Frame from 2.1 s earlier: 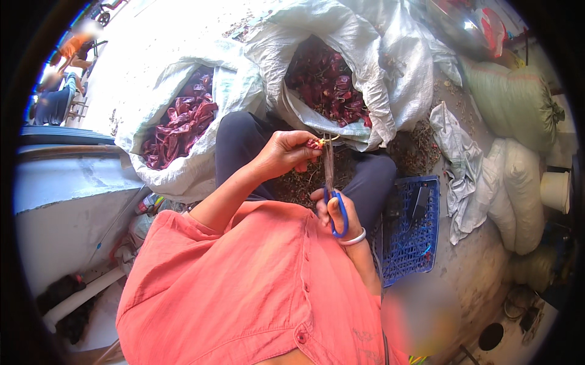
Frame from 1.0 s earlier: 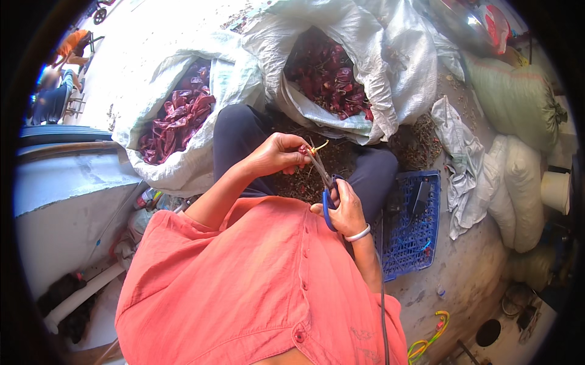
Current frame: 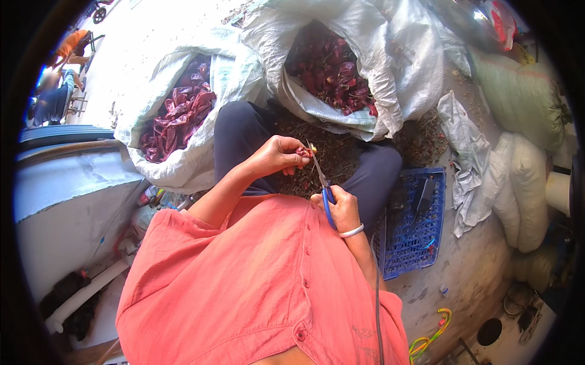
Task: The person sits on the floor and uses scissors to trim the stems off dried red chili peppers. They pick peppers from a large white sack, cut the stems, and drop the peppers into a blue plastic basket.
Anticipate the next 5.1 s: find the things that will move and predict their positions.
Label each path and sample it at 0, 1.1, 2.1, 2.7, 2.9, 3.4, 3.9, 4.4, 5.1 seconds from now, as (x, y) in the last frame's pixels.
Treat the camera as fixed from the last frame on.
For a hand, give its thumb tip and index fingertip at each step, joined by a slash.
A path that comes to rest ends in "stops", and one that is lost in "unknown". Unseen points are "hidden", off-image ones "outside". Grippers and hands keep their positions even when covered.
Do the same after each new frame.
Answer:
blue-handled scissors: (324, 185) (333, 179) (330, 176) (338, 165) (338, 166) (345, 158) (339, 171) (332, 181) (334, 185)
long dried red chili pepper: hidden hidden hidden (307, 66) (311, 69) (323, 121) (314, 147) (321, 149) (302, 156)
left hand: (308, 159)/(307, 160) (328, 92)/(328, 82) (314, 82)/(304, 80) (308, 65)/(304, 66) (309, 67)/(306, 68) (326, 110)/(324, 114) (320, 136)/(319, 140) (327, 137)/(329, 136) (311, 146)/(312, 146)
right hand: (314, 196)/(325, 197) (323, 191)/(323, 194) (320, 187)/(320, 189) (326, 178)/(326, 179) (326, 178)/(326, 179) (328, 173)/(349, 167) (325, 184)/(343, 183) (353, 188)/(319, 203) (324, 201)/(331, 200)

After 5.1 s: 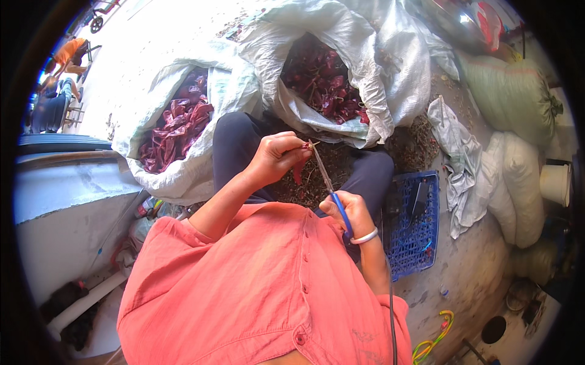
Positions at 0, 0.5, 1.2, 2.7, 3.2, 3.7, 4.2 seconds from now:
blue-handled scissors: (331, 190) (336, 187) (333, 181) (341, 170) (336, 177) (333, 189) (333, 187)
small dried red chili pepper: hidden hidden hidden (318, 135) (321, 139) (300, 117) hidden
left hand: (307, 153)/(309, 153) (307, 156)/(311, 158) (212, 111)/(211, 106) (322, 140)/(322, 134) (324, 145)/(327, 143) (309, 120)/(302, 119) (313, 105)/(316, 103)
right hand: (322, 205)/(328, 205) (331, 199)/(326, 192) (322, 194)/(332, 195) (326, 186)/(348, 179) (354, 184)/(321, 197) (320, 208)/(338, 197) (321, 201)/(333, 197)

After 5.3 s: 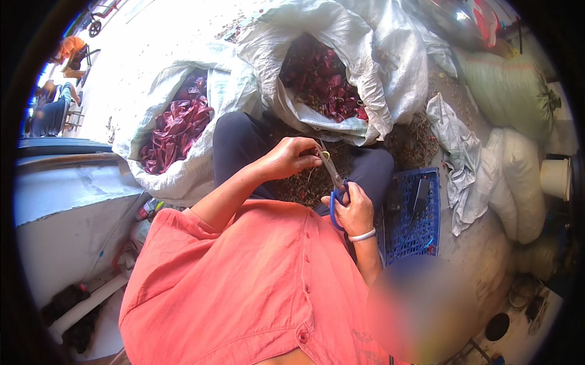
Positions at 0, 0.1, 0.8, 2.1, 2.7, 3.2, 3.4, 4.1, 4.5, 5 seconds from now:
blue-handled scissors: (336, 182) (337, 185) (336, 183) (315, 194) (323, 183) (336, 184) (335, 181) (337, 168) (336, 175) (335, 177)
dried red chili pepper: (313, 153) (314, 153) (311, 152) (294, 167) hidden hidden hidden hidden hidden hidden
dried red chili pepper: hidden hidden hidden hidden hidden hidden hidden (321, 142) (316, 142) (317, 159)
left hand: (321, 162)/(319, 156) (321, 162)/(320, 155) (316, 159)/(317, 152) (301, 173)/(299, 176) (203, 106)/(197, 98) (338, 113)/(326, 100) (337, 110)/(325, 103) (324, 138)/(323, 138) (319, 138)/(319, 136) (318, 155)/(317, 155)
right hand: (322, 199)/(345, 189) (326, 199)/(340, 195) (320, 205)/(342, 188) (308, 205)/(322, 207) (316, 193)/(327, 198) (330, 191)/(330, 195) (328, 189)/(331, 194) (320, 182)/(347, 173) (317, 192)/(346, 178) (320, 190)/(343, 185)

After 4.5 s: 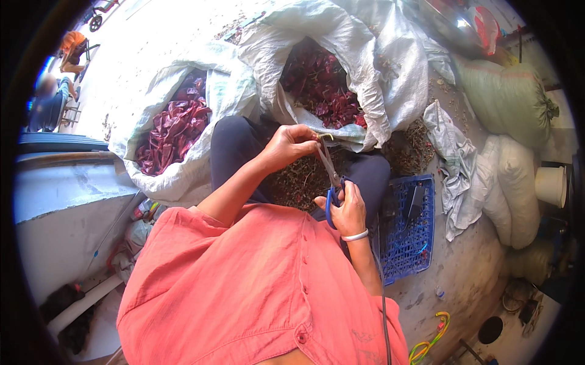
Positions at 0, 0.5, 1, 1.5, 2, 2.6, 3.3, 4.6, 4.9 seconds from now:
blue-handled scissors: (334, 182) (333, 184) (327, 195) (330, 190) (340, 178) (333, 187) (331, 195) (322, 197) (321, 196)
dried red chili pepper: (315, 149) (315, 165) (300, 159) hidden hidden hidden hidden hidden hidden
dried red chili pepper: hidden hidden hidden hidden (312, 110) (314, 144) (314, 148) (299, 165) (297, 167)
left hand: (318, 145)/(318, 143) (316, 162)/(315, 161) (303, 154)/(303, 151) (326, 115)/(312, 109) (319, 116)/(315, 113) (318, 155)/(318, 148) (322, 148)/(326, 149) (312, 169)/(311, 169) (307, 172)/(307, 172)
right hand: (315, 198)/(343, 185) (317, 196)/(340, 192) (317, 204)/(327, 211) (322, 199)/(324, 204) (326, 188)/(338, 191) (326, 198)/(329, 201) (346, 206)/(317, 219) (308, 208)/(324, 211) (306, 207)/(325, 206)

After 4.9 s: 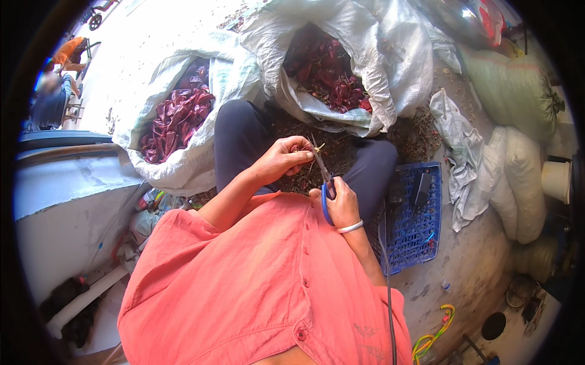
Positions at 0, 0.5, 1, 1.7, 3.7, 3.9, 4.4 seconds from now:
blue-handled scissors: (325, 180) (328, 178) (334, 172) (344, 165) (338, 165) (337, 173) (336, 176)
dried red chili pepper: hidden hidden hidden hidden (312, 126) (315, 134) (321, 137)
left hand: (312, 155)/(311, 155) (247, 116)/(248, 115) (300, 99)/(298, 96) (309, 86)/(310, 84) (319, 130)/(318, 131) (320, 138)/(322, 139) (322, 140)/(325, 139)
right hand: (311, 191)/(330, 191) (315, 187)/(325, 194) (323, 178)/(325, 185) (331, 172)/(333, 176) (322, 177)/(342, 170) (327, 183)/(334, 185) (329, 186)/(324, 183)

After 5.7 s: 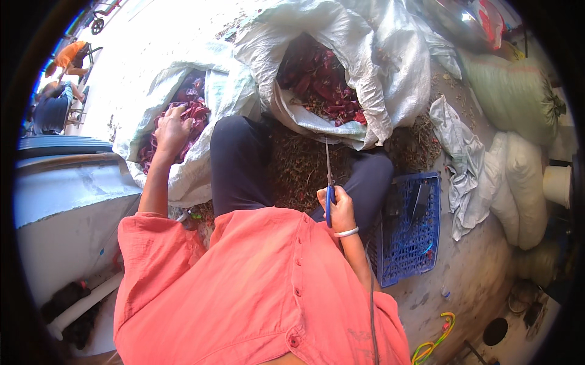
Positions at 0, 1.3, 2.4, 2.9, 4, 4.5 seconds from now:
blue-handled scissors: (330, 183) (345, 172) (332, 192) (326, 198) (323, 200) (328, 172)
broad dried red chili pepper: hidden (308, 106) (300, 171) (301, 170) (301, 175) (306, 162)
left hand: (192, 117)/(186, 105) (307, 105)/(310, 102) (310, 171)/(313, 173) (310, 168)/(312, 172) (310, 173)/(312, 179) (306, 150)/(314, 150)
right hand: (318, 192)/(324, 197) (333, 179)/(334, 180) (317, 205)/(338, 198) (329, 206)/(315, 209) (316, 204)/(327, 211) (309, 183)/(316, 181)

